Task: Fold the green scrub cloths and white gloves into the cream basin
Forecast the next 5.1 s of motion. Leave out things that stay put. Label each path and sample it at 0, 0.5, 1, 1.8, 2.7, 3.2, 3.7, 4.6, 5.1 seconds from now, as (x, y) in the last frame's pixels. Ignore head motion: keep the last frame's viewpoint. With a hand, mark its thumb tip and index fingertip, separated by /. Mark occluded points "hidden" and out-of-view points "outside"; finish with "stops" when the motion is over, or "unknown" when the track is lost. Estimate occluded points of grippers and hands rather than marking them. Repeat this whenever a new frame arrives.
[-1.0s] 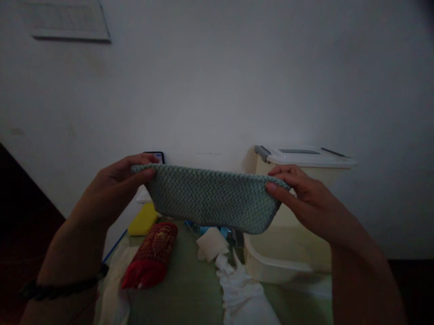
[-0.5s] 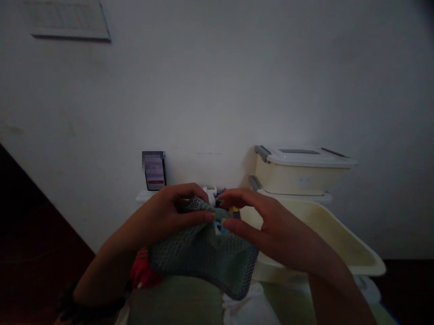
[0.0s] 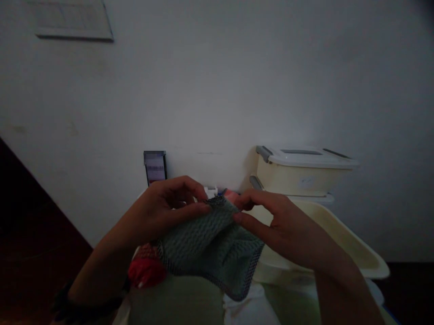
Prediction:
green scrub cloth: (213, 246) (220, 247) (204, 223) (202, 220) (215, 266) (196, 237) (196, 210) (225, 252) (209, 233)
left hand: (209, 211)/(206, 206) (215, 218)/(212, 215) (201, 186)/(196, 175) (193, 179)/(193, 181) (213, 209)/(211, 214) (181, 167)/(174, 174) (145, 154)/(142, 151) (209, 225)/(218, 207) (200, 206)/(198, 198)
right hand: (232, 217)/(229, 215) (235, 206)/(229, 207) (233, 207)/(230, 199) (240, 191)/(234, 193) (211, 219)/(211, 212) (208, 238)/(211, 231) (240, 213)/(233, 201) (215, 225)/(218, 208) (220, 219)/(222, 215)

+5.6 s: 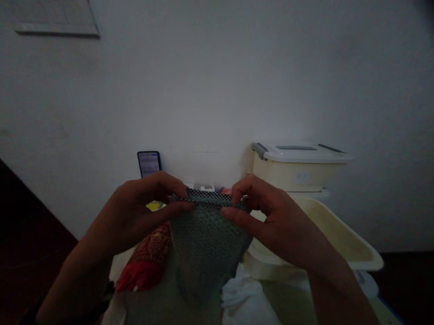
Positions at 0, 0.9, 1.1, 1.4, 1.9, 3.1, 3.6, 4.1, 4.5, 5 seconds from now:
green scrub cloth: (206, 242) (196, 245) (202, 250) (199, 245) (198, 244) (190, 249) (184, 239) (186, 240) (202, 258) (205, 262)
left hand: (185, 205)/(187, 198) (175, 198)/(171, 196) (174, 198)/(169, 196) (171, 200)/(162, 199) (173, 203)/(164, 198) (174, 194)/(169, 200) (177, 193)/(162, 189) (186, 190)/(183, 190) (214, 217)/(218, 212) (215, 227)/(218, 221)
right hand: (224, 213)/(233, 208) (227, 211)/(235, 210) (235, 208)/(243, 209) (232, 206)/(234, 202) (231, 205)/(236, 203) (229, 203)/(219, 192) (220, 217)/(226, 214) (222, 215)/(222, 195) (214, 223)/(217, 214) (221, 219)/(225, 219)

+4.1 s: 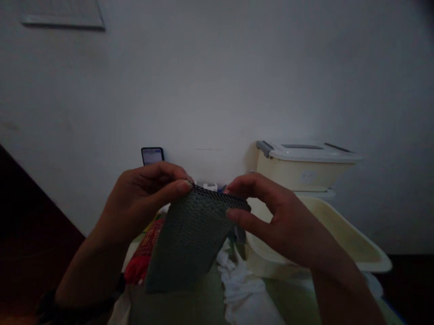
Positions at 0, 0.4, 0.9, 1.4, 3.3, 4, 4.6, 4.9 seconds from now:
green scrub cloth: (193, 237) (209, 255) (212, 258) (224, 229) (244, 206) (221, 230) (207, 212) (215, 214)
left hand: (193, 186)/(190, 186) (221, 214)/(225, 210) (221, 225)/(225, 218) (213, 212)/(213, 212) unknown
right hand: (228, 213)/(229, 192) (221, 220)/(225, 211) (228, 216)/(232, 216) (264, 175)/(269, 180) (286, 154)/(285, 163) (256, 167)/(260, 158) (237, 204)/(223, 183) (250, 192)/(249, 189)

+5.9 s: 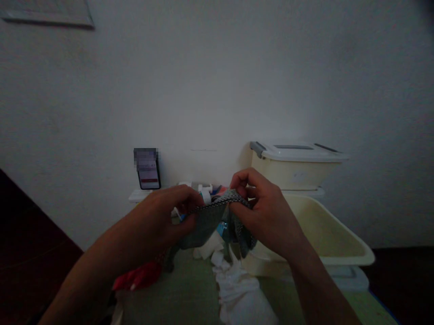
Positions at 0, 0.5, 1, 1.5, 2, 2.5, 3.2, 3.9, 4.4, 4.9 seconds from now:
green scrub cloth: (214, 218) (207, 206) (219, 209) (223, 207) (216, 200) (212, 198) (217, 205) (217, 208) stops
left hand: (195, 216)/(201, 213) (166, 193)/(169, 192) (159, 197)/(166, 196) (172, 210)/(172, 201) (173, 211)/(166, 209) (176, 212)/(165, 209) (174, 220)/(169, 216) (179, 212)/(172, 220) (173, 218)/(172, 216) (171, 222)/(174, 224)
right hand: (231, 201)/(231, 192) (245, 197)/(236, 196) (252, 176)/(255, 180) (261, 173)/(258, 179) (262, 179)/(253, 179) (260, 175)/(248, 174) (259, 172)/(255, 167) stops

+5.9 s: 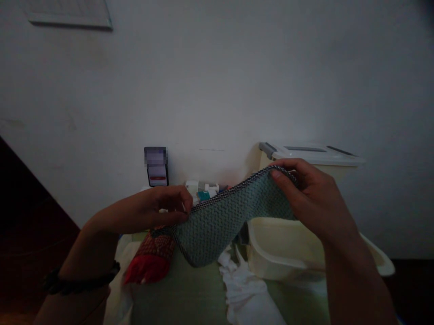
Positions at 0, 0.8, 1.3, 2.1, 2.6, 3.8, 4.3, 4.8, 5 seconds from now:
green scrub cloth: (228, 211) (228, 210) (228, 207) (229, 212) (229, 211) (233, 213) (235, 232) (214, 218) (218, 237)
left hand: (187, 217)/(188, 215) (189, 216)/(192, 212) (189, 210)/(192, 201) (180, 224)/(176, 226) unknown
right hand: (272, 173)/(269, 169) (272, 173)/(268, 168) (273, 172)/(270, 168) (273, 168)/(275, 166) (277, 168)/(280, 169) (267, 171)/(264, 172) (234, 204)/(242, 185) (250, 194)/(248, 192) (228, 206)/(232, 199)

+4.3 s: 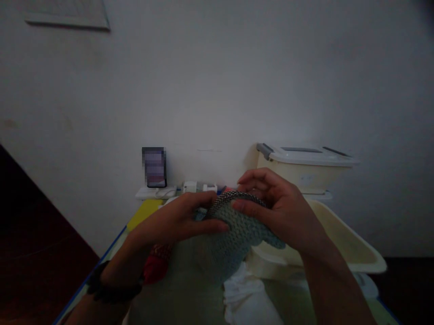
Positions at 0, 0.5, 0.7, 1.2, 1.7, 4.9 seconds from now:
green scrub cloth: (232, 233) (211, 219) (215, 238) (212, 237) (202, 227) (176, 198)
left hand: (227, 230)/(224, 219) (196, 200)/(190, 199) (205, 214)/(207, 187) (195, 185)/(193, 183) (180, 171)/(177, 179) unknown
right hand: (231, 205)/(238, 187) (246, 195)/(245, 193) (225, 207)/(229, 201) (211, 217)/(215, 221) (206, 244)/(210, 238) (244, 213)/(236, 186)

